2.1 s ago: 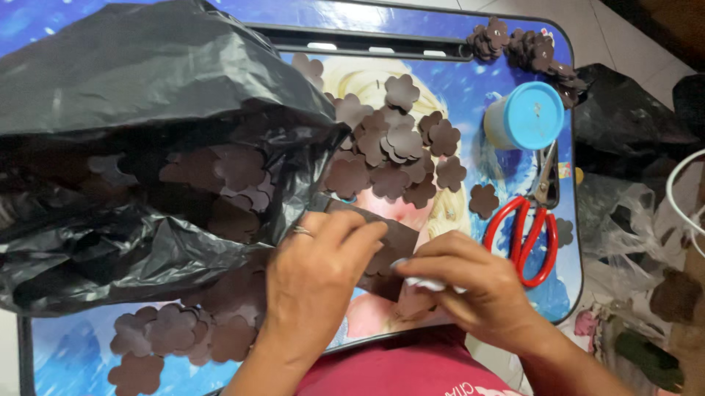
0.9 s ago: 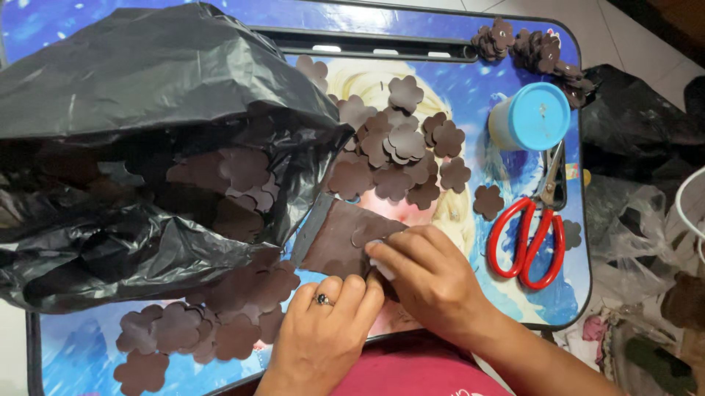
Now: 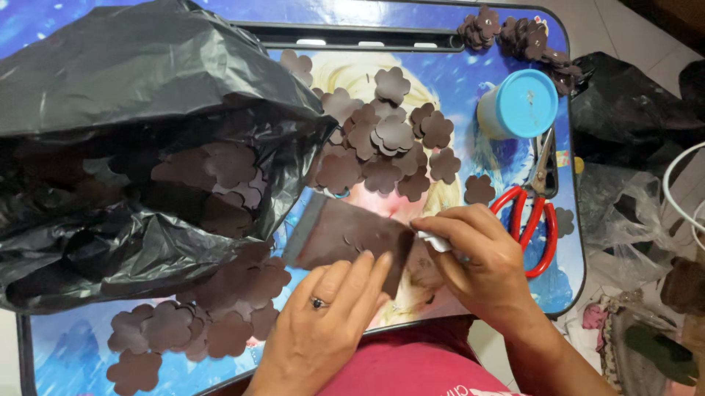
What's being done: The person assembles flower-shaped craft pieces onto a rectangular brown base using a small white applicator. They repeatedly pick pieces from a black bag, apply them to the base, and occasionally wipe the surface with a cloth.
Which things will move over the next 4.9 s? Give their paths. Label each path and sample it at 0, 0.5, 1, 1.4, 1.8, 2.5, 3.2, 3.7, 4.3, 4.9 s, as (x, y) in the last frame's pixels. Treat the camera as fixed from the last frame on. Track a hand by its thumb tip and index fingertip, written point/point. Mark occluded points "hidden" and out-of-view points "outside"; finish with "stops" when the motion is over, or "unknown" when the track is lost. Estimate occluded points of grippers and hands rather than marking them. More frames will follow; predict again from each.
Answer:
small white cloth: (435, 241) (429, 245) (383, 287) (387, 256) (386, 259) (386, 269) (365, 281) (389, 268) (454, 249) (456, 256)
brown rectangular base: (348, 242) (385, 279) (368, 268) (368, 252) (367, 255) (372, 252) (366, 243) (373, 253) (367, 241) (380, 261)
brown flower cutout: (361, 242) (378, 287) (373, 287) (371, 252) (365, 251) (365, 249) (363, 245) (363, 245) hidden hidden
left hand: (380, 301)/(377, 260) (362, 268)/(378, 232) (348, 259)/(341, 247) (345, 246)/(323, 227) (349, 249)/(329, 242) (351, 247)/(331, 245) (352, 245)/(334, 246) (354, 248)/(341, 241) (416, 309)/(414, 291) (405, 260)/(397, 249)
right hand: (429, 240)/(419, 219) (421, 246)/(412, 222) (403, 307)/(383, 286) (388, 257)/(375, 231) (391, 262)/(375, 234) (404, 297)/(381, 264) (384, 285)/(356, 258) (397, 274)/(377, 244) (460, 249)/(457, 232) (459, 251)/(466, 230)

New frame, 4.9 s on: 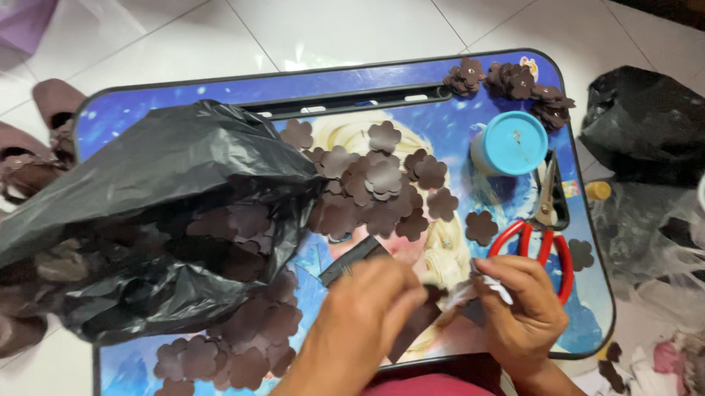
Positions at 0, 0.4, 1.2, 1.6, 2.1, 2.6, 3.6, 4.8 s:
small white cloth: (476, 289) (486, 279) (489, 265) (491, 266) (491, 268) (476, 285) (431, 302) (404, 297)
black plastic bag of flower pieces: (171, 220) (171, 220) (205, 225) (210, 223) (197, 218) (192, 228) stops
handful of brown flower cutouts: hidden hidden hidden hidden (149, 234) (351, 267) (355, 249) (347, 266)
left hand: (415, 295)/(406, 285) (321, 239)/(323, 225) (224, 266)/(170, 249) (221, 264)/(170, 235) (166, 240)/(151, 228) (369, 321)/(372, 261) (371, 288)/(364, 270) (400, 348)/(388, 309)
right hand: (480, 283)/(483, 262) (480, 277)/(485, 258) (488, 267)/(487, 248) (487, 270)/(485, 246) (483, 270)/(485, 247) (476, 285)/(475, 262) (432, 299)/(421, 281) (413, 299)/(398, 274)

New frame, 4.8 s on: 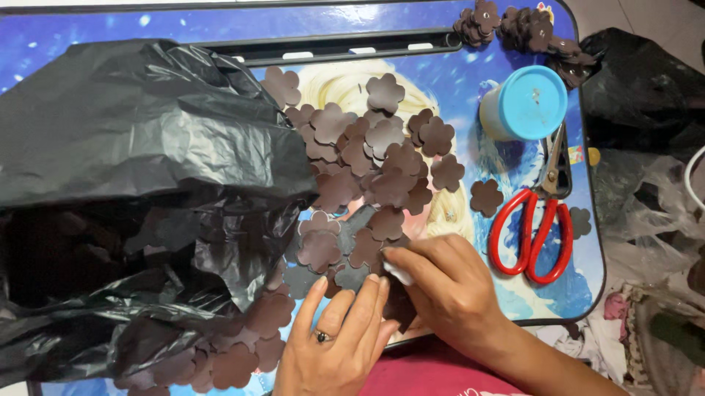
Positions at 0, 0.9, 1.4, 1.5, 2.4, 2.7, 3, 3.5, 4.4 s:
small white cloth: (398, 272) (406, 281) (408, 306) (396, 306) (417, 319) (406, 301) (441, 282) (376, 267) (397, 304)
left hand: (391, 322)/(379, 284) (387, 322)/(377, 282) (372, 303)/(377, 279) (369, 300)/(376, 278) (364, 298)/(378, 275) (370, 304)/(381, 275) (371, 313)/(382, 284) (386, 313)/(374, 282) (380, 253)/(367, 228)
right hand: (406, 273)/(392, 248) (412, 283)/(404, 261) (412, 316)/(404, 281) (409, 309)/(386, 287) (421, 321)/(399, 299) (421, 328)/(401, 302) (443, 289)/(428, 263) (389, 269)/(372, 247) (416, 317)/(393, 294)

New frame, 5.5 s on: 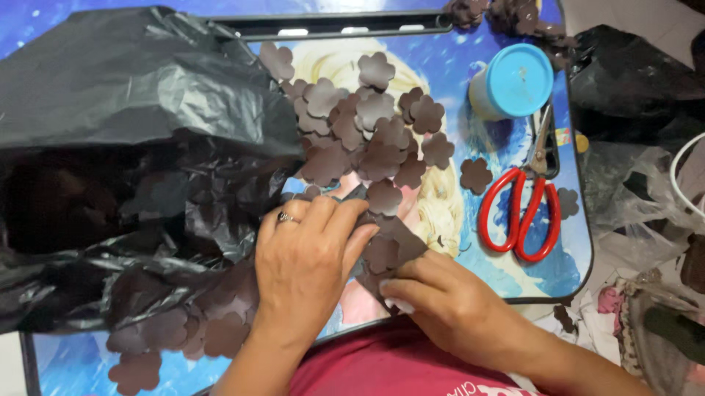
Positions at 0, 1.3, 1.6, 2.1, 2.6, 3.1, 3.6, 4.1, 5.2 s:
small white cloth: (399, 300) (429, 271) (422, 266) (370, 230) (383, 237) (396, 262) (403, 260) (462, 275) (420, 295)
left hand: (371, 231)/(358, 206) (367, 265)/(362, 255) (359, 250)/(354, 226) (355, 240)/(348, 226) (359, 238)/(350, 224) (305, 226)/(293, 205) (351, 248)/(355, 223) (367, 260)/(364, 230) (360, 267)/(364, 248)
right hand: (407, 307)/(389, 289) (429, 277)/(420, 263) (428, 271)/(414, 251) (387, 248)/(370, 210) (398, 244)/(378, 212) (412, 294)/(390, 269) (383, 264)/(383, 235) (431, 273)/(440, 259) (392, 304)/(403, 283)

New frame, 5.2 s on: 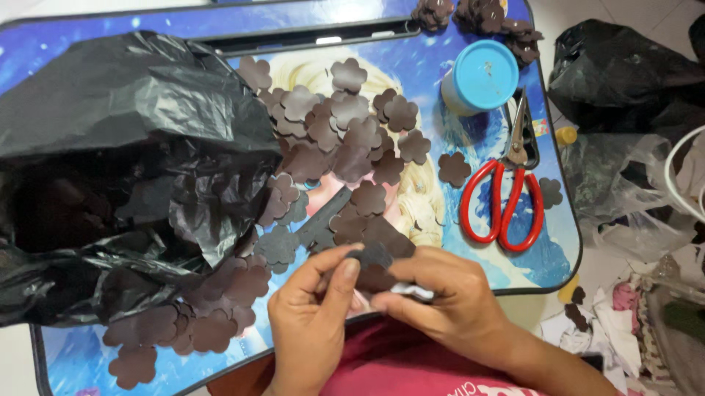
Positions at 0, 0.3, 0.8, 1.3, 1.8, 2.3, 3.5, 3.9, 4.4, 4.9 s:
small white cloth: (412, 290) (452, 295) (460, 254) (436, 229) (395, 257) (368, 276) (361, 289) (378, 306) (402, 283) (395, 264)
brown flower cutout: (369, 260) (326, 264) (355, 262) (355, 250) hidden hidden hidden hidden hidden hidden
brown flower cutout: (377, 275) (408, 281) (418, 244) hidden hidden hidden hidden hidden hidden hidden
left hand: (352, 265)/(356, 247) (306, 268)/(306, 252) (345, 273)/(314, 225) (347, 259)/(340, 228) (358, 273)/(354, 256) (351, 290)/(358, 272) (362, 289)/(351, 266) (359, 283)/(348, 250) (388, 320)/(384, 286) (374, 293)/(376, 263)
right hand: (384, 301)/(394, 279) (416, 301)/(429, 301) (423, 253)/(424, 239) (446, 242)/(428, 215) (421, 245)/(414, 224) (392, 278)/(367, 254) (385, 301)/(382, 276) (394, 353)/(397, 338) (412, 312)/(408, 302) (395, 285)/(402, 259)

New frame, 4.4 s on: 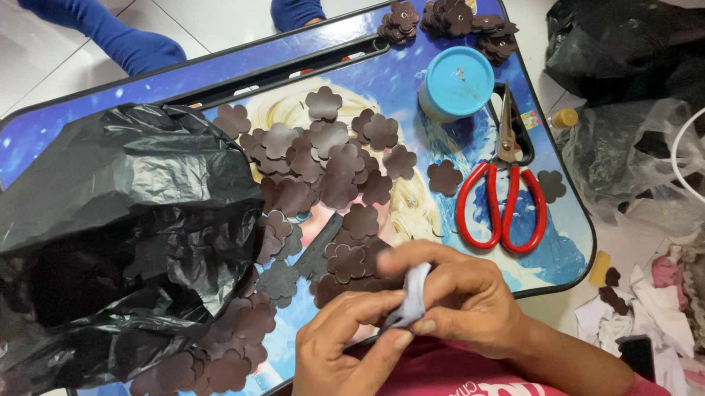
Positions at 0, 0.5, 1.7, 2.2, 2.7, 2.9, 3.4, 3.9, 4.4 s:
small white cloth: (411, 297) (403, 278) (566, 127) (580, 147) (598, 139) (561, 109) (612, 149) (404, 281) (422, 305)
small bottle with yellow cap: (563, 121) (563, 121) (528, 132) (543, 136) (554, 126) (547, 120) (562, 118) hidden hidden
left hand: (402, 336)/(394, 302) (387, 308)/(386, 277) unknown
right hand: (424, 327)/(418, 317) (404, 301)/(405, 274) (554, 137)/(556, 120) (585, 116)/(596, 121) (581, 107)/(597, 111) (529, 111)/(553, 104) (630, 136)/(636, 115) (424, 302)/(401, 281) (435, 313)/(418, 298)

